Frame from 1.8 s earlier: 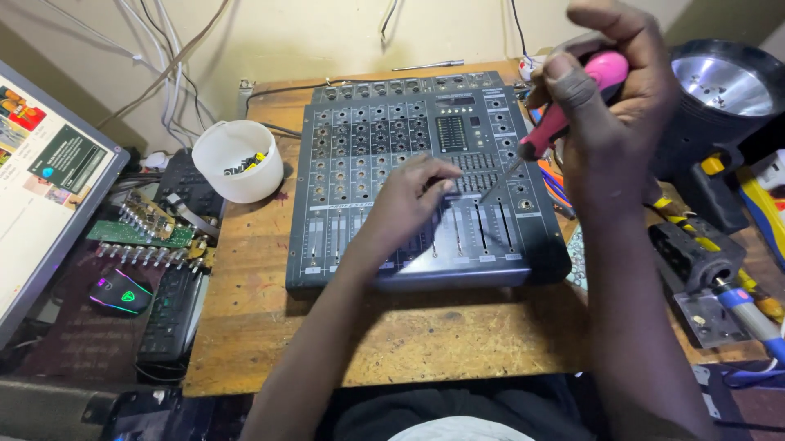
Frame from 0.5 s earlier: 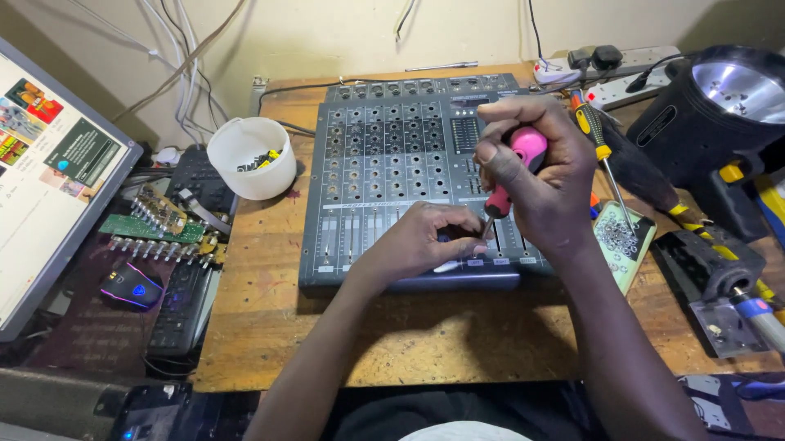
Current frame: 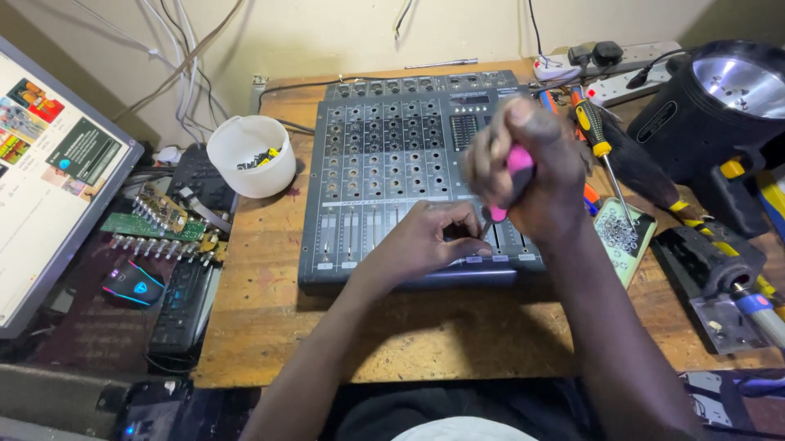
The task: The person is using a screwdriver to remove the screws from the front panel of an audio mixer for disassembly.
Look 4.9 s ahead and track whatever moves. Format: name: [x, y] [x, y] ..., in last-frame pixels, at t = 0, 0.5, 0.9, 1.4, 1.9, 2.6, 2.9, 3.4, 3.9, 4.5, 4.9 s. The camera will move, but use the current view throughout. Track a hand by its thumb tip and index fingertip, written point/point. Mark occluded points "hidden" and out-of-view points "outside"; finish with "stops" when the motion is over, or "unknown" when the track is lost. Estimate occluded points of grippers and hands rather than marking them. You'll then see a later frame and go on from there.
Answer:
pink and black screwdriver: [510, 184] [503, 180] [520, 187] [518, 174] [514, 178] [533, 110] [505, 123] [498, 124] [487, 121] [480, 133] [501, 127]
left hand: [493, 253]/[476, 247] [512, 246]/[497, 226] [513, 230]/[510, 200] [509, 238]/[513, 204] [506, 246]/[503, 209] [461, 189]/[466, 174] [448, 190]/[464, 172] [473, 191]/[475, 178] [476, 195]/[471, 189] [502, 184]/[484, 166] [523, 183]/[481, 146]
right hand: [513, 112]/[502, 160] [482, 162]/[474, 133] [489, 159]/[489, 130] [491, 152]/[494, 126] [476, 145]/[485, 124] [515, 32]/[527, 16] [480, 60]/[491, 53] [471, 63]/[481, 55] [484, 45]/[462, 58] [471, 86]/[473, 91] [474, 85]/[478, 75]

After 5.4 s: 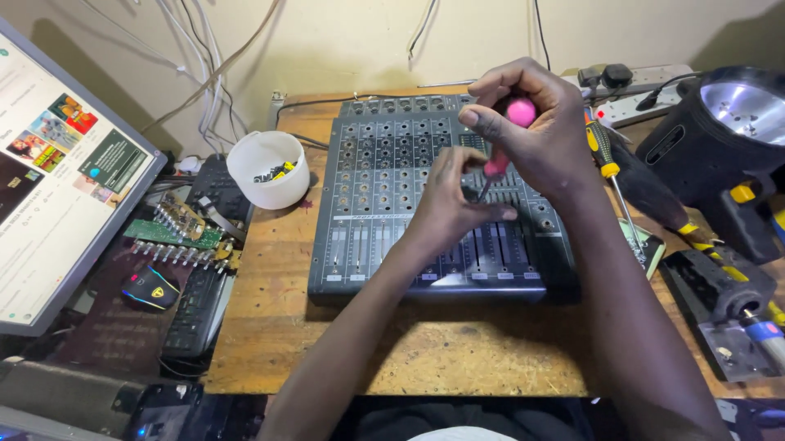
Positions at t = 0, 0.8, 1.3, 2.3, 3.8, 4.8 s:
pink and black screwdriver: [502, 152] [505, 142] [534, 123] [451, 155] [463, 151] [458, 154]
left hand: [518, 212]/[486, 168] [497, 203]/[495, 184] [482, 201]/[485, 195] [449, 209]/[454, 206] [468, 192]/[476, 182] [466, 201]/[468, 191]
right hand: [460, 117]/[476, 96] [480, 89]/[489, 73] [524, 51]/[538, 34] [421, 113]/[422, 101] [446, 145]/[442, 106] [440, 72]/[436, 120]

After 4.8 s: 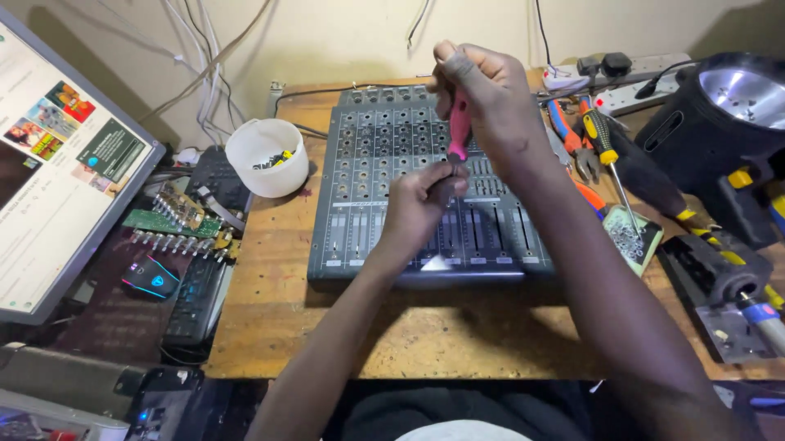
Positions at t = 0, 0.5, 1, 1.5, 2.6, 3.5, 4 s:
pink and black screwdriver: [459, 132] [436, 143] [425, 152] [426, 148] [452, 130] [462, 122] [521, 88]
left hand: [466, 184]/[468, 174] [467, 182]/[447, 187] [477, 187]/[447, 161] [459, 164]/[465, 166] [456, 182]/[470, 175] [474, 189]/[462, 177] [465, 201]/[445, 199]
right hand: [441, 48]/[437, 98] [408, 100]/[411, 104] [424, 114]/[423, 102] [400, 131]/[395, 102] [459, 89]/[428, 80] [428, 124]/[436, 89] [486, 79]/[504, 42]

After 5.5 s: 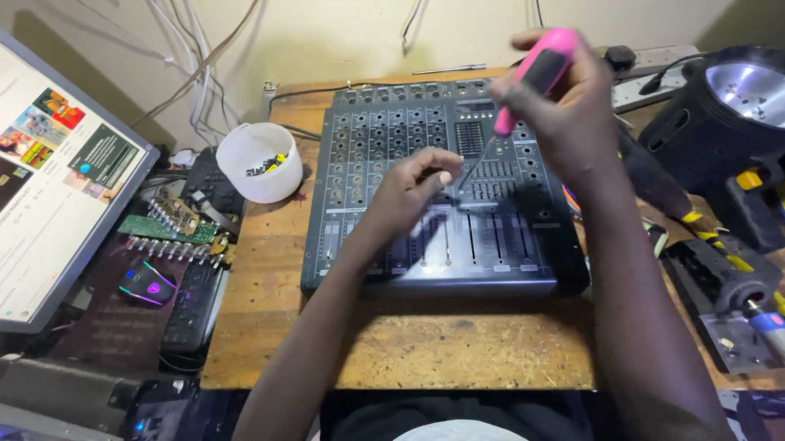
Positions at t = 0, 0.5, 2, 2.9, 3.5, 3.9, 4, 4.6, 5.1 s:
pink and black screwdriver: [515, 103] [407, 151] [392, 135] [394, 140] [405, 135] [409, 136] [405, 137] [369, 147] [371, 160]
left hand: [448, 176]/[462, 171] [421, 199]/[432, 189] [422, 187]/[425, 184] [431, 185]/[415, 154] [412, 208]/[414, 203] [407, 217]/[420, 201] [398, 197]/[412, 178] [387, 195]/[395, 195] [391, 202]/[388, 207]
right hand: [492, 87]/[513, 47] [378, 150]/[381, 96] [389, 88]/[374, 78] [357, 122]/[356, 85] [364, 87]/[371, 52] [368, 82]/[377, 46] [363, 84]/[374, 46] [330, 106]/[338, 89] [334, 102]/[349, 126]

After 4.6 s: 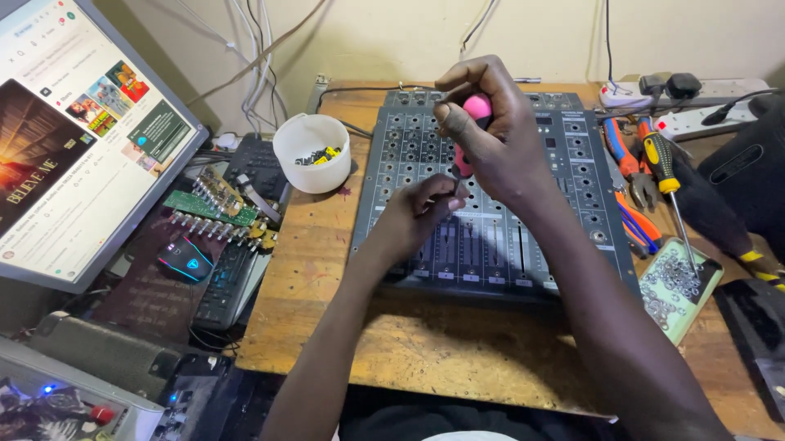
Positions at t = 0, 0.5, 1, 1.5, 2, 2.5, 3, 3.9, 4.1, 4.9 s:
pink and black screwdriver: [466, 149] [466, 162] [460, 160] [456, 158] [462, 164] [468, 159] [467, 156] [427, 157] [426, 154] [431, 142]
left hand: [459, 199]/[464, 200] [457, 206]/[452, 211] [472, 201]/[448, 211] [479, 203]/[450, 192] [480, 193]/[464, 185] [468, 203]/[459, 193] [452, 226]/[439, 234] [424, 199]/[429, 204] [424, 201]/[430, 203] [434, 200]/[438, 187]
right hand: [437, 105]/[442, 89] [442, 101]/[446, 127] [434, 92]/[424, 106] [426, 122]/[418, 112] [417, 125]/[421, 103] [421, 105]/[431, 94] [428, 89]/[437, 76] [383, 94]/[394, 82] [383, 99]/[392, 88] [439, 98]/[395, 92]

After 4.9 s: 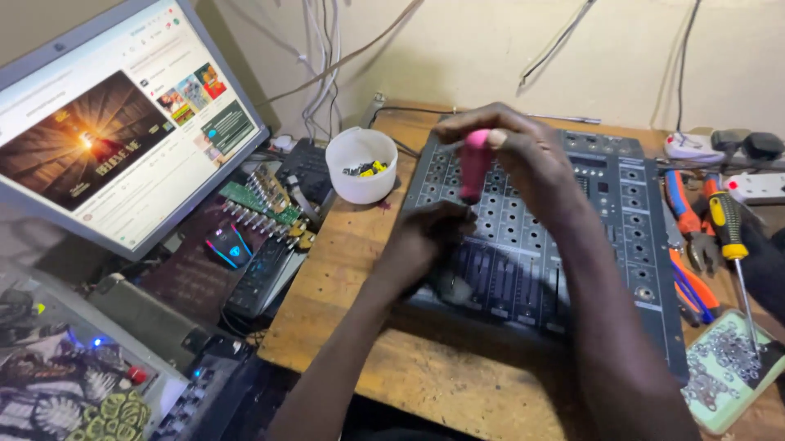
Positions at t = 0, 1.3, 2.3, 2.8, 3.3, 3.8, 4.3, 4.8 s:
pink and black screwdriver: [473, 174] [481, 174] [480, 162] [454, 172] [438, 169] [469, 174] [438, 182] [458, 180]
left hand: [468, 229]/[474, 216] [474, 221]/[475, 210] [438, 229]/[457, 209] [445, 218]/[450, 209] [443, 220]/[442, 212] [448, 225]/[460, 212] [455, 214]/[450, 201] [459, 213]/[452, 197]
right hand: [487, 133]/[445, 122] [439, 163]/[445, 104] [454, 122]/[475, 97] [420, 140]/[439, 112] [411, 142]/[413, 114] [454, 135]/[446, 125] [422, 160]/[419, 125] [423, 168]/[431, 115]

